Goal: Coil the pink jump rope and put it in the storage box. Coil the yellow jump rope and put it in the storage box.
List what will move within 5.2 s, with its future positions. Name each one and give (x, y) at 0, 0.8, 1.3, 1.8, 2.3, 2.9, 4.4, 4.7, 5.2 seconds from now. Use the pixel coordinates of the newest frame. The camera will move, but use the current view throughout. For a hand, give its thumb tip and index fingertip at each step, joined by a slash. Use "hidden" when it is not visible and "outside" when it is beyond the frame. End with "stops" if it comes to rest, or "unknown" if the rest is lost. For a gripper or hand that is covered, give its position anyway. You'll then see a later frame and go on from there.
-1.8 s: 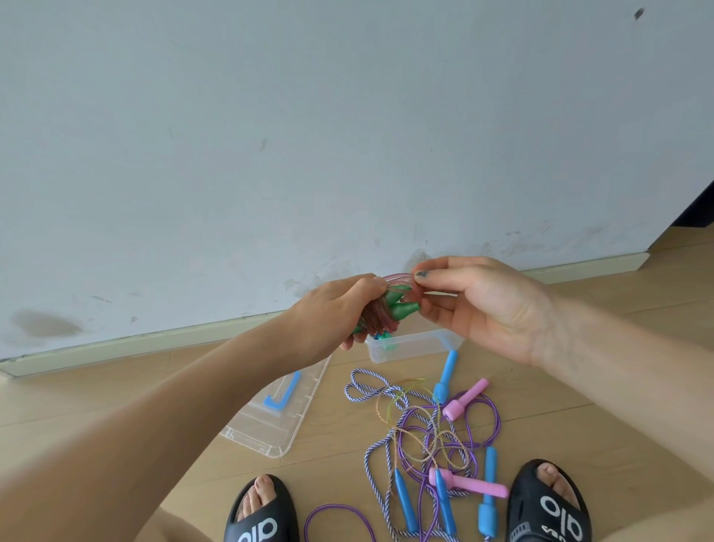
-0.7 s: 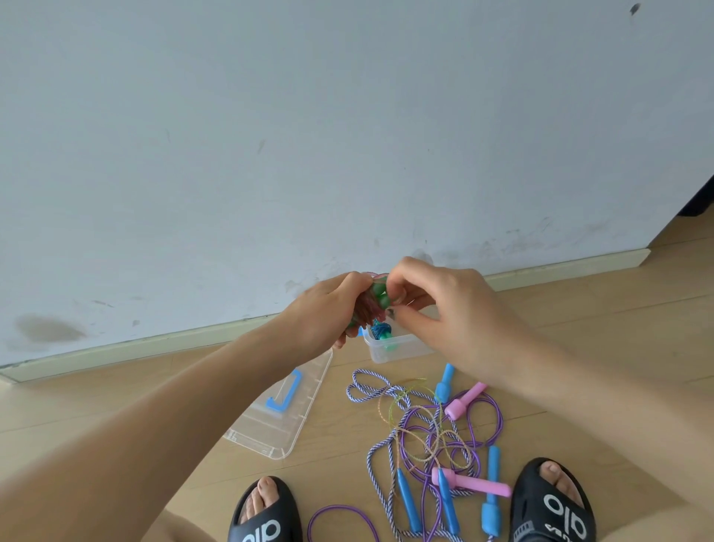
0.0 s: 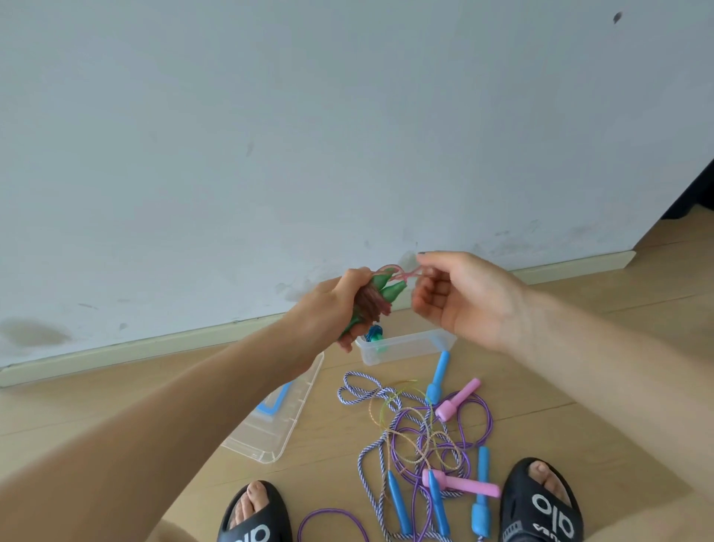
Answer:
pink jump rope with green handles: (374, 298) (399, 307) (406, 310) (395, 324) (396, 324) (392, 329) stops
yellow jump rope with blue handles: (417, 460) (417, 460) (417, 460) (417, 460) (417, 460) (417, 460) (415, 475) (394, 434) (351, 366)
left hand: (366, 269)/(388, 315) (401, 282)/(409, 316) (387, 289)/(409, 312) (375, 305)/(382, 318) (388, 302)/(391, 317) (367, 403)/(371, 405) (409, 453)/(412, 454) (409, 399)/(397, 409) (361, 381)/(373, 360)
right hand: (417, 258)/(431, 269) (398, 286)/(397, 308) (395, 301)/(395, 307) (386, 322)/(386, 323) (394, 313)/(401, 316) (410, 408)/(416, 390) (416, 442)/(418, 458) (396, 382)/(394, 405) (390, 366)/(356, 330)

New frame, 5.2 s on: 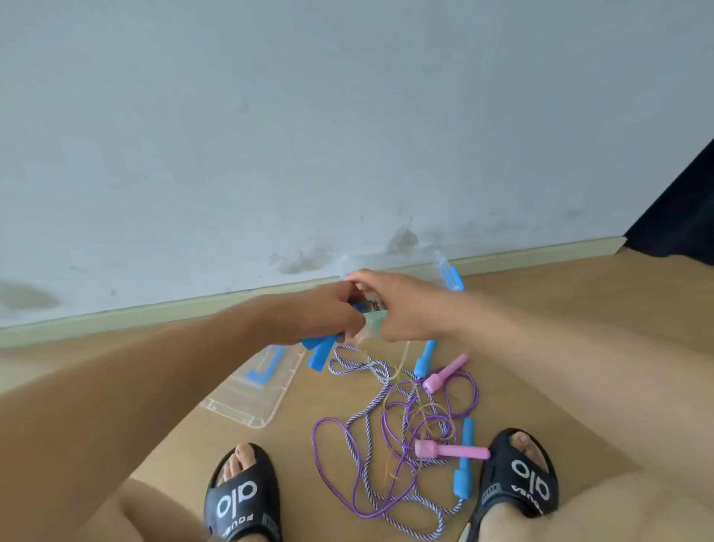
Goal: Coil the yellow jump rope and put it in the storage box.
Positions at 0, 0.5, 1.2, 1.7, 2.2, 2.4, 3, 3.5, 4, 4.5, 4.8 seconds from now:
yellow jump rope with blue handles: (340, 330) (339, 286) (337, 256) (325, 240) (341, 278) (347, 282) (366, 252) (337, 237) (342, 274) (379, 292) (357, 251)
left hand: (350, 335)/(362, 319) (335, 296)/(318, 299) (339, 254)/(309, 265) (331, 247)/(304, 258) (345, 275)/(319, 275) (376, 289)/(338, 269) (382, 236)/(350, 267) (336, 256)/(323, 253) (324, 268)/(325, 265) (367, 286)/(353, 278) (344, 249)/(331, 240)
right hand: (378, 325)/(346, 291) (352, 277)/(367, 290) (366, 230)/(377, 243) (367, 211)/(382, 233) (354, 263)/(362, 278) (353, 265)/(371, 281) (369, 240)/(369, 249) (360, 238)/(353, 266) (338, 228)/(373, 247) (321, 223)/(376, 251) (352, 245)/(381, 248)

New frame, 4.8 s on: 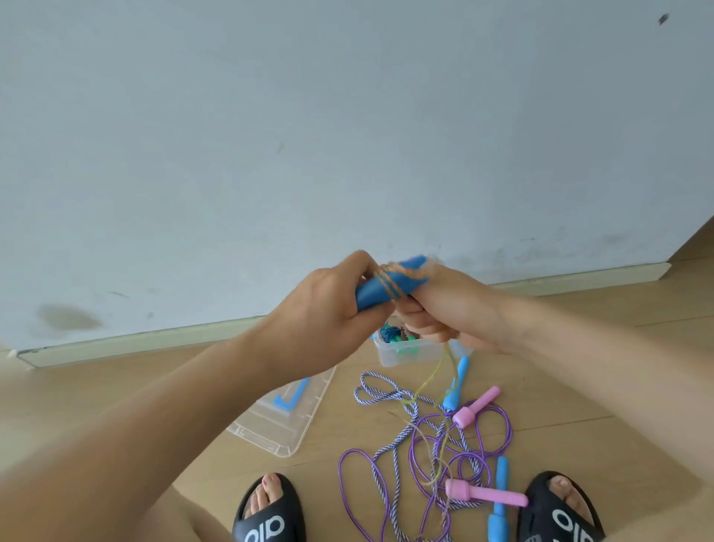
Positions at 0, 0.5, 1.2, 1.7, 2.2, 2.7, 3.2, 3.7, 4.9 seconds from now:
yellow jump rope with blue handles: (388, 285) (353, 289) (398, 315) (354, 276) (389, 311) (397, 290) (373, 282) (401, 324) (365, 320)
left hand: (384, 298)/(371, 290) (340, 298)/(346, 293) (389, 324)/(385, 317) (359, 292)/(361, 282) (376, 320)/(392, 307) (387, 306)/(386, 287) (365, 305)/(360, 299) (388, 330)/(362, 332) (343, 326)/(331, 329)
right hand: (390, 292)/(421, 297) (389, 291)/(437, 318) (366, 254)/(412, 289) (399, 271)/(437, 310) (381, 258)/(445, 276) (383, 270)/(403, 292) (388, 291)/(415, 335) (369, 263)/(434, 272) (358, 287)/(409, 309)

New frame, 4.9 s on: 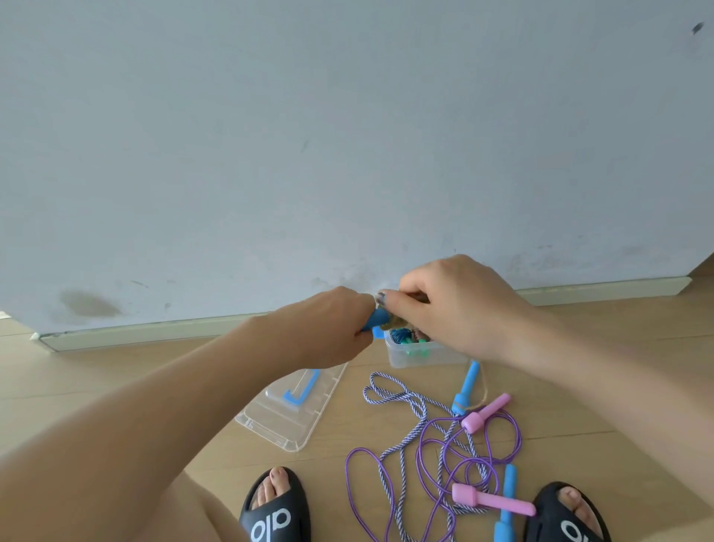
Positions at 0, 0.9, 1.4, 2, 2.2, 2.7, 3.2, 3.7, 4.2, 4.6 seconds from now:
yellow jump rope with blue handles: (385, 317) (353, 248) (391, 323) (400, 275) (355, 249) (419, 333) (398, 283) (392, 324) (423, 344) (429, 327)
left hand: (361, 323)/(349, 325) (355, 278)/(328, 290) (362, 323)/(351, 323) (387, 300)/(359, 306) (350, 281)/(328, 292) (389, 337)/(378, 336) (392, 311)/(372, 307) (374, 335)/(377, 335) (429, 384)/(388, 354) (433, 332)/(431, 326)
right hand: (380, 285)/(430, 308) (392, 297)/(424, 343) (361, 267)/(426, 285) (397, 287)/(427, 313) (396, 292)/(427, 340) (377, 245)/(437, 262) (396, 297)/(424, 321) (385, 298)/(439, 295) (383, 295)/(407, 303) (403, 300)/(419, 318)

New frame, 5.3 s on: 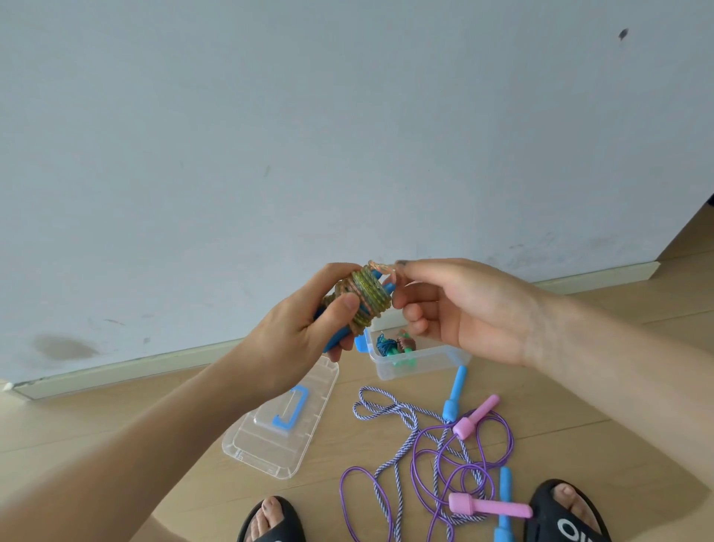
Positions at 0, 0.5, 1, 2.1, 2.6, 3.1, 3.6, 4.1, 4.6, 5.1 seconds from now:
yellow jump rope with blue handles: (361, 296) (362, 290) (362, 291) (370, 298) (378, 298) (376, 296) (373, 295) (373, 298) (376, 297) (381, 300)
left hand: (354, 292)/(372, 284) (352, 287)/(373, 276) (359, 288)/(375, 271) (369, 302)/(376, 279) (375, 304)/(382, 280) (374, 302)/(378, 277) (372, 302)/(375, 279) (373, 301)/(376, 282) (375, 302)/(378, 281) (380, 305)/(384, 282)
right hand: (390, 270)/(384, 286) (398, 268)/(388, 274) (405, 269)/(398, 258) (400, 271)/(401, 274) (419, 285)/(411, 277) (407, 284)/(401, 278) (409, 285)/(404, 279) (402, 295)/(405, 286) (409, 281)/(408, 285) (409, 278)/(405, 292)

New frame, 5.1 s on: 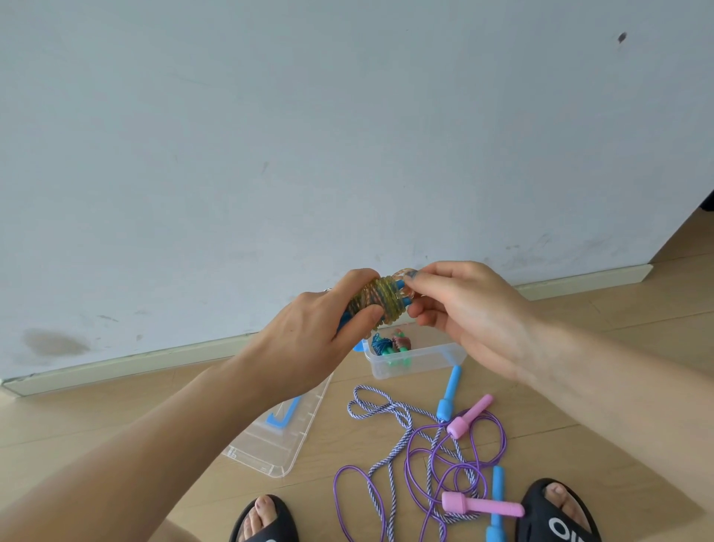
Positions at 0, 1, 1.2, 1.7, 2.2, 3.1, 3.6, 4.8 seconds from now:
yellow jump rope with blue handles: (378, 300) (376, 294) (377, 292) (369, 287) (362, 287) (366, 284) (366, 284) (361, 279)
left hand: (377, 305)/(381, 282) (377, 302)/(379, 274) (377, 301)/(376, 273) (370, 297)/(370, 270) (362, 294)/(364, 274) (368, 295)/(364, 265) (368, 293)/(363, 268) (361, 279)/(341, 298)
right hand: (406, 278)/(402, 292) (410, 283)/(395, 293) (411, 277)/(395, 280) (407, 268)/(402, 250) (399, 263)/(390, 249) (401, 270)/(402, 269) (408, 267)/(404, 272) (403, 273)/(400, 276)

